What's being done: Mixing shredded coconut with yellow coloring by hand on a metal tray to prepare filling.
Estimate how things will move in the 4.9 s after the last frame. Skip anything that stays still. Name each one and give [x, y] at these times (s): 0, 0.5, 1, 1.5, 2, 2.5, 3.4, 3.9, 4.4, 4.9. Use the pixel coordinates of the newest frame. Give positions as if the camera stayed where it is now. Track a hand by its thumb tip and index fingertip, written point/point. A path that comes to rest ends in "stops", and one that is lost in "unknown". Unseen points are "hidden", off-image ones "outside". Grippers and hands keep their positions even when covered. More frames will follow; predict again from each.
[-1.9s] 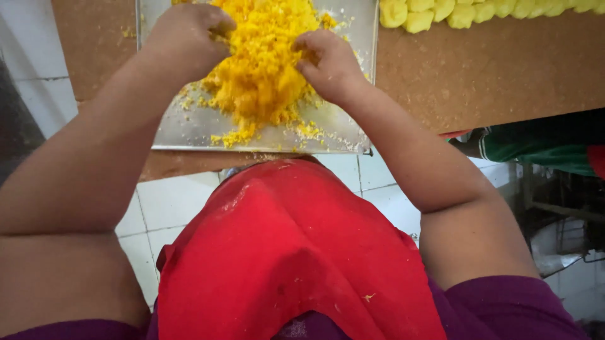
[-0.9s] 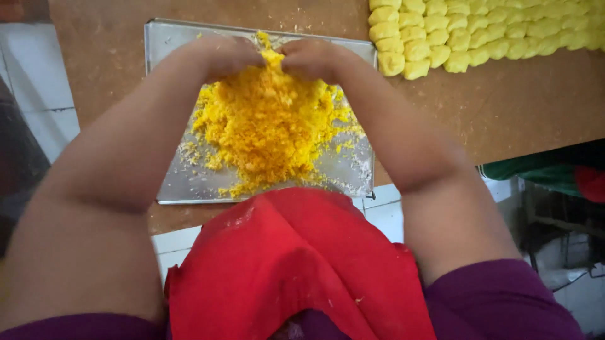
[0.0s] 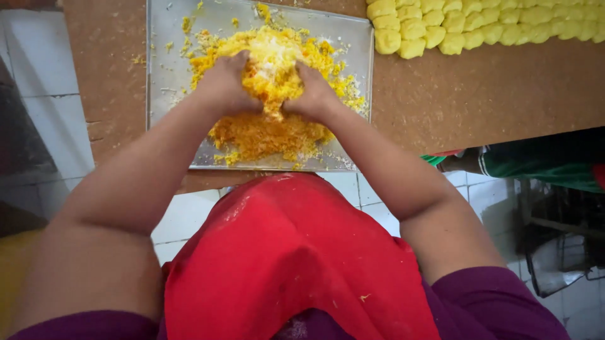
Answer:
pile of yellow shredded coconut: [271, 93] [268, 91] [271, 97] [269, 94] [264, 92] [264, 94] [272, 90] [259, 91] [271, 90] [265, 86]
left hand: [262, 111]/[244, 50] [253, 59]/[233, 13] [256, 101]/[264, 80] [246, 95]/[261, 73] [254, 168]/[230, 93] [216, 107]/[222, 64] [261, 110]/[274, 104] [209, 59]/[211, 50] [253, 69]/[260, 69] [207, 111]/[200, 52]
right hand: [282, 109]/[298, 62] [299, 42]/[297, 24] [298, 108]/[287, 79] [305, 111]/[288, 85] [283, 76]/[287, 27] [287, 83]/[275, 52] [333, 107]/[327, 84] [275, 98]/[270, 72] [321, 116]/[315, 102] [332, 129]/[346, 81]

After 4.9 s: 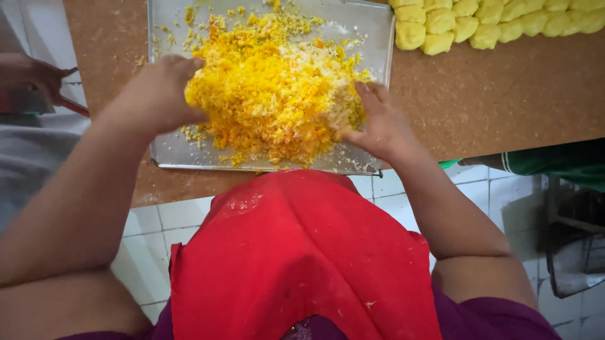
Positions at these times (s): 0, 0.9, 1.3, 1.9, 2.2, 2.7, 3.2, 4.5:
left hand: [208, 121]/[200, 57] [230, 106]/[213, 29] [257, 76]/[271, 36] [213, 87]/[224, 78] [250, 72]/[264, 63] unknown
right hand: [341, 138]/[358, 84] [339, 121]/[353, 66] [310, 97]/[312, 39] [354, 125]/[347, 99] [335, 111]/[335, 107] [325, 107]/[322, 99] [343, 95]/[339, 93] [323, 91]/[308, 65]

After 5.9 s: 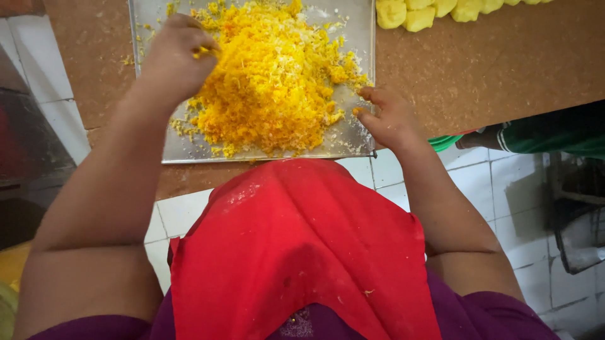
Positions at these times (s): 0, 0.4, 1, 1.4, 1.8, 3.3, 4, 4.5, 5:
pile of yellow shredded coconut: [267, 80] [258, 78] [262, 79] [260, 78] [260, 75] [256, 76] stops
left hand: [210, 54]/[213, 48] [57, 77]/[51, 67] [189, 48]/[191, 43] [99, 138]/[64, 97] [256, 143]/[216, 76] [215, 114]/[193, 59] [207, 115]/[191, 66] [240, 93]/[232, 53] [253, 145]/[226, 85]
right hand: [361, 111]/[362, 92] [355, 115]/[357, 96] [363, 116]/[367, 98] [340, 139]/[349, 104] [294, 124]/[308, 73] [325, 96]/[323, 56] [329, 107]/[321, 67] [288, 95]/[268, 59] [277, 142]/[279, 85]

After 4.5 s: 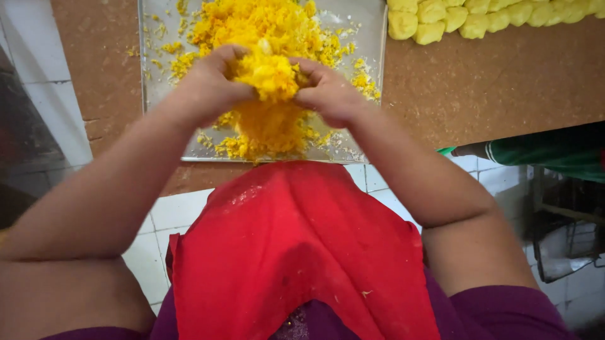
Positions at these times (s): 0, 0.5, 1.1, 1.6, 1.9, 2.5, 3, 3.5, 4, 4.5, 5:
pile of yellow shredded coconut: [265, 76] [263, 75] [265, 70] [267, 81] [270, 81] [272, 92] [265, 90] [252, 88] [262, 84] [263, 83] [267, 80]
left hand: [253, 96]/[245, 54] [260, 147]/[235, 85] [210, 47]/[210, 29] [276, 29]/[266, 2] [260, 102]/[272, 74] [272, 62]/[262, 22] [251, 113]/[268, 97] [226, 111]/[230, 77] [257, 106]/[268, 68] [255, 111]/[227, 52] [229, 93]/[242, 57]
right hand: [299, 100]/[281, 62] [283, 145]/[288, 88] [334, 58]/[327, 43] [289, 18]/[274, 14] [306, 99]/[287, 67] [279, 54]/[278, 25] [311, 94]/[300, 66] [288, 105]/[266, 77] [299, 108]/[289, 73] [308, 103]/[313, 51] [334, 87]/[319, 51]

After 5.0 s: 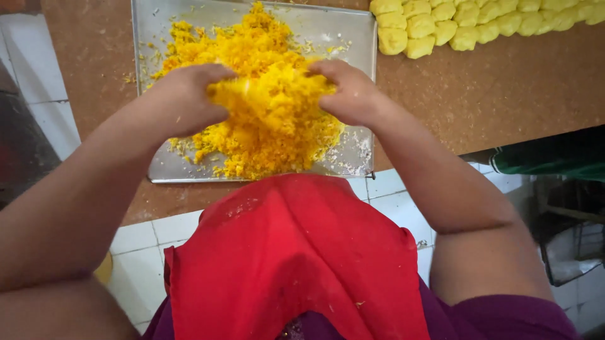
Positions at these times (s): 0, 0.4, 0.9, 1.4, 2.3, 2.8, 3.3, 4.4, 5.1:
pile of yellow shredded coconut: [260, 96] [258, 89] [256, 91] [259, 90] [254, 91] [255, 81] [256, 91] [254, 87] [247, 85]
left hand: [221, 112]/[234, 76] [278, 104]/[253, 61] [242, 164]/[211, 110] [211, 136]/[213, 78] [215, 110]/[212, 74] [262, 118]/[246, 79] [248, 67]/[231, 35] [227, 121]/[201, 86] [254, 144]/[217, 89]
right hand: [325, 102]/[310, 66] [275, 104]/[280, 71] [323, 130]/[329, 95] [336, 124]/[326, 87] [328, 107]/[309, 75] [292, 107]/[275, 69] [279, 57]/[273, 41] [318, 110]/[318, 82] [294, 95]/[289, 55]

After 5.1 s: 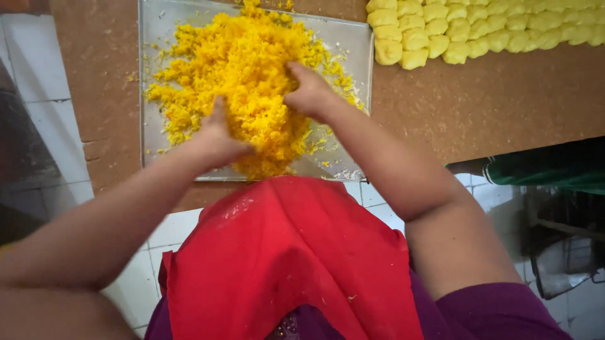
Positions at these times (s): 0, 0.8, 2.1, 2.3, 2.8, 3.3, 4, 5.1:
pile of yellow shredded coconut: [248, 90] [253, 89] [259, 104] [257, 93] [255, 93] [250, 102] [259, 104] [256, 103]
left hand: [252, 147]/[218, 93] [224, 68]/[236, 52] [250, 72]/[251, 65] [244, 132]/[256, 115] [258, 162]/[230, 103] [222, 108]/[220, 84] [234, 99]/[235, 82] [237, 122]/[238, 86]
right hand: [292, 101]/[289, 64] [303, 83]/[284, 79] [285, 77]/[275, 68] [287, 132]/[274, 109] [287, 155]/[295, 107] [272, 63]/[262, 47] [305, 91]/[302, 70] [281, 124]/[291, 86]

